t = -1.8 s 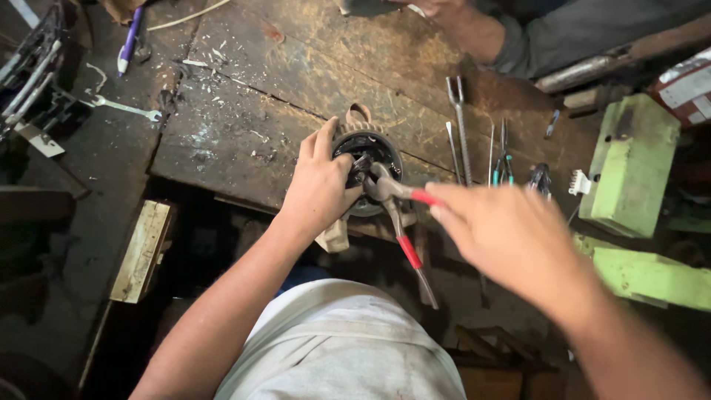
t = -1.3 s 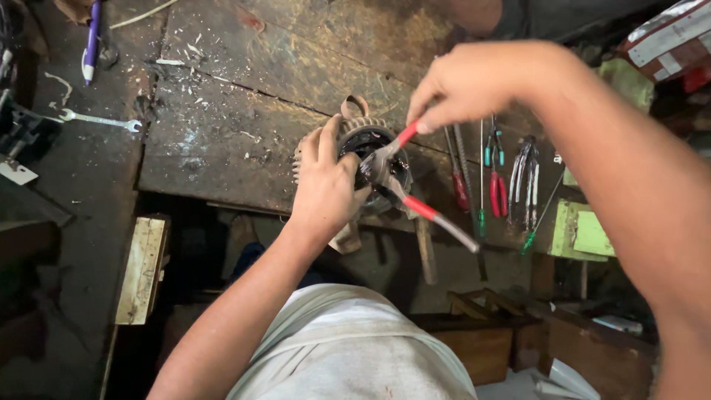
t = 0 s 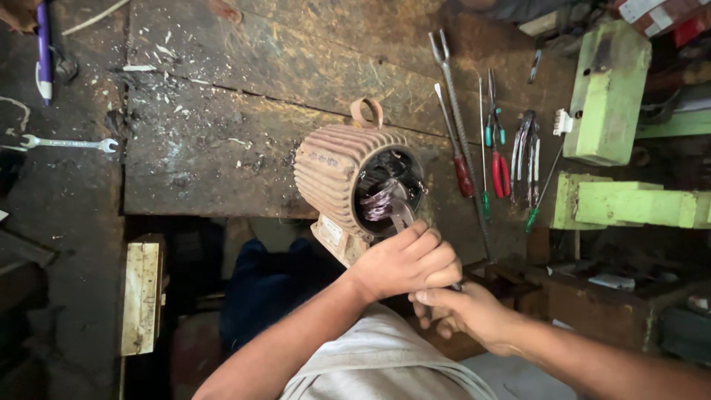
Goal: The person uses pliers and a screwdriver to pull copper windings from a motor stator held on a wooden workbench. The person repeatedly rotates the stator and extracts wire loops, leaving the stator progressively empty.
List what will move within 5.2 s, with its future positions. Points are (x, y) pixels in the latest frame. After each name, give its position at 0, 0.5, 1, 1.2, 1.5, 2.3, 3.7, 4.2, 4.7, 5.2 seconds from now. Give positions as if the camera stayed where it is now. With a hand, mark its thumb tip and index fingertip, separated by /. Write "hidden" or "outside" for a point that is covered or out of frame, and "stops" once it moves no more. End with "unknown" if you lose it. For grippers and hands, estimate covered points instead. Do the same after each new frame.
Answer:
ribbed motor stator with copper windings: (358, 183) (359, 173) (357, 169) (358, 171) (362, 171) (365, 168) (370, 175) (374, 172) (374, 168) (360, 171)
large red-handled cutting pliers: (416, 239) (410, 221) (426, 202) (419, 215) (415, 225) (393, 228) (378, 131) (474, 182) (451, 232) (449, 244)
left hand: (440, 269)/(444, 264) (420, 248)/(441, 225) (409, 254)/(424, 238) (407, 253)/(421, 230) (397, 244)/(406, 223) (377, 224)/(385, 216) (365, 167)/(352, 106) (377, 201)/(375, 108) (370, 192)/(368, 113) (376, 235)/(372, 222)
right hand: (422, 295)/(413, 304) (416, 270)/(431, 271) (441, 236)/(465, 210) (428, 239)/(442, 243) (422, 254)/(415, 272) (393, 268)/(387, 272) (380, 166)/(412, 139) (457, 205)/(469, 184) (456, 263)/(455, 259) (472, 268)/(473, 239)

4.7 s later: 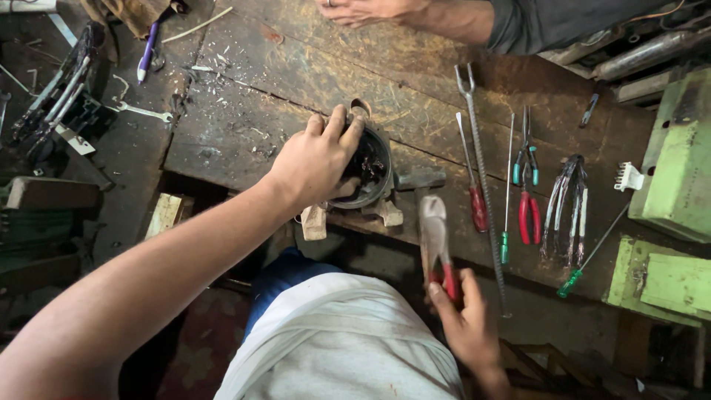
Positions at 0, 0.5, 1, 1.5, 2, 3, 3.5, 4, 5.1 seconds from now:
ribbed motor stator with copper windings: (353, 167) (336, 165) (336, 165) (336, 165) (336, 165) (336, 165) (341, 164) (349, 164) (349, 165)
large red-handled cutting pliers: (438, 256) (395, 243) (382, 195) (383, 213) (381, 233) (384, 219) (400, 230) (364, 226) (373, 237)
left hand: (350, 191)/(354, 116) (333, 222)/(331, 209) (422, 291)/(415, 275) (398, 266)/(403, 248) (400, 263)/(413, 235) (371, 247)/(385, 226) (351, 237)/(348, 214) (331, 219)/(327, 200) (333, 211)/(327, 196)
right hand: (435, 288)/(438, 286) (414, 274)/(418, 242) (401, 184)/(408, 181) (408, 228)/(409, 198) (394, 289)/(379, 302) (402, 263)/(421, 243) (389, 252)/(414, 274) (347, 265)/(357, 273) (372, 278)/(351, 267)

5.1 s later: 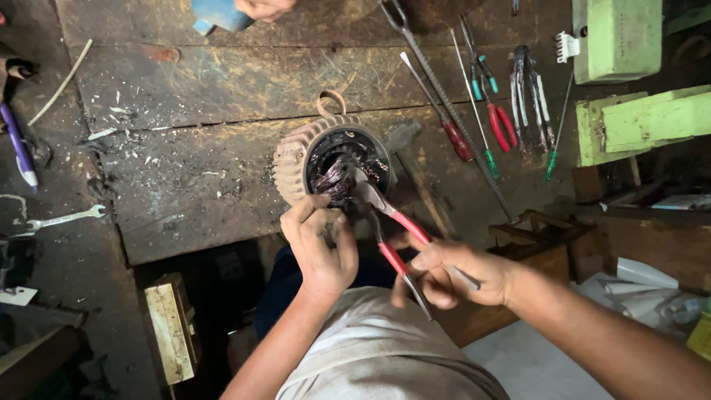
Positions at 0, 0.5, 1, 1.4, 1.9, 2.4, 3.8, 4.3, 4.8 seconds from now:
ribbed motor stator with copper windings: (333, 164) (333, 166) (336, 168) (306, 151) (295, 139) (306, 160) (332, 157) (331, 162) (326, 158)
large red-handled cutting pliers: (391, 224) (384, 220) (382, 222) (461, 178) (437, 134) hidden hidden hidden (436, 150)
left hand: (340, 219)/(332, 210) (343, 217)/(322, 205) (336, 208)/(305, 187) (228, 126)/(205, 89) (320, 142)/(217, 131) (308, 165)/(269, 107) (327, 162)/(293, 109) (317, 142)/(293, 118) (269, 213)/(223, 194)
right hand: (415, 266)/(382, 260) (403, 254)/(411, 227) (403, 278)/(400, 257) (472, 208)/(475, 207) (426, 158)/(440, 150) (377, 173)/(380, 112) (340, 147)/(319, 70) (327, 135)/(315, 88) (443, 136)/(453, 109)

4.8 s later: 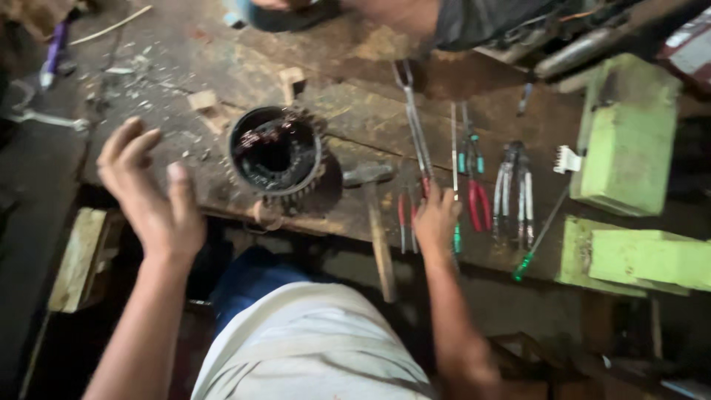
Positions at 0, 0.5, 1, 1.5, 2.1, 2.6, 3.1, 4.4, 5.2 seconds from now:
ribbed motor stator with copper windings: (276, 153) (276, 153) (297, 165) (297, 164) (295, 164) (293, 168) (288, 167) (282, 148) (285, 154)
large red-handled cutting pliers: (408, 206) (408, 206) (408, 206) (408, 206) (408, 206) (408, 206) (408, 206) (404, 205) (326, 208)
red-handled flat screwdriver: (422, 172) (423, 199) (339, 205) (288, 186) (326, 191) (380, 219) (370, 239) (456, 182) (456, 182)
left hand: (182, 159)/(153, 128) (226, 94)/(217, 71) (302, 96)/(298, 63) (300, 92)/(290, 62) (294, 86)/(291, 61) (294, 92)/(288, 65) (292, 93)/(288, 71) (287, 165)/(258, 90) (269, 195)/(249, 162)
right hand: (418, 196)/(433, 173) (448, 232)/(443, 209) (386, 277)/(365, 220) (307, 272)/(309, 203) (362, 257)/(348, 198) (397, 255)/(392, 213) (372, 266)/(384, 240) (396, 217)/(406, 209) (359, 245)/(345, 237)

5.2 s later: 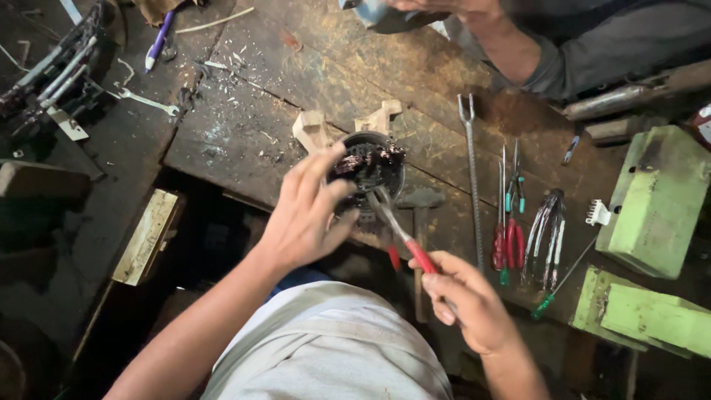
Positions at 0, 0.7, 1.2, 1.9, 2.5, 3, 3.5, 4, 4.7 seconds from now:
large red-handled cutting pliers: (400, 236) (403, 235) (405, 233) (403, 238) (393, 229) (393, 242) (451, 209) (452, 216) (452, 216)
left hand: (353, 216)/(349, 186) (402, 261)/(411, 255) (414, 245)/(432, 239) (423, 254)/(420, 254) (359, 213)/(354, 181) (353, 202)/(344, 128) (357, 180)/(339, 118) (352, 173)/(338, 123) (359, 180)/(346, 116)
right hand: (428, 276)/(411, 265) (413, 286)/(419, 257) (420, 292)/(422, 272) (390, 298)/(392, 305) (409, 255)/(415, 244) (400, 289)/(396, 265) (437, 223)/(470, 209) (381, 171)/(410, 131) (493, 234)/(516, 223)

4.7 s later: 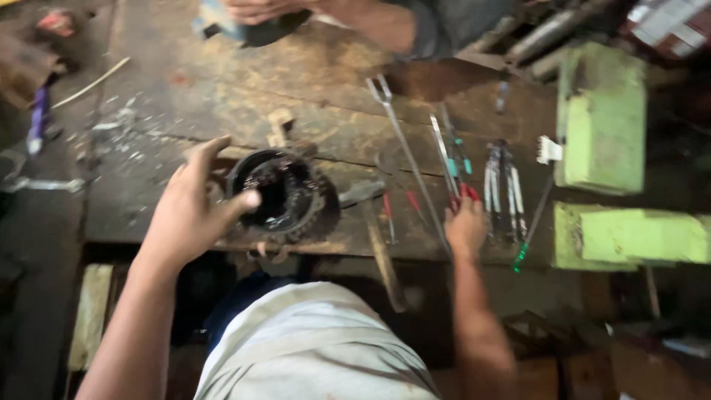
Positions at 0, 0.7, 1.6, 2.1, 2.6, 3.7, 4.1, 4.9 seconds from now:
large red-handled cutting pliers: (398, 198) (398, 198) (398, 198) (398, 198) (398, 198) (331, 238) (300, 225) (331, 248)
red-handled flat screwdriver: (453, 191) (364, 249) (363, 273) (339, 276) (441, 213) (362, 171) stops
left hand: (260, 198)/(227, 138) (279, 130)/(264, 140) (278, 129)/(260, 151) (265, 125)/(257, 128) (292, 219)/(263, 138) (260, 214)/(238, 180) (276, 225)/(263, 183) (327, 268)/(347, 241)
right hand: (445, 202)/(464, 184) (401, 289)/(388, 251) (383, 314)/(381, 271) (353, 304)/(353, 278) (439, 228)/(451, 209) (363, 264)/(356, 234) (322, 216)/(317, 195) (352, 298)/(346, 285)

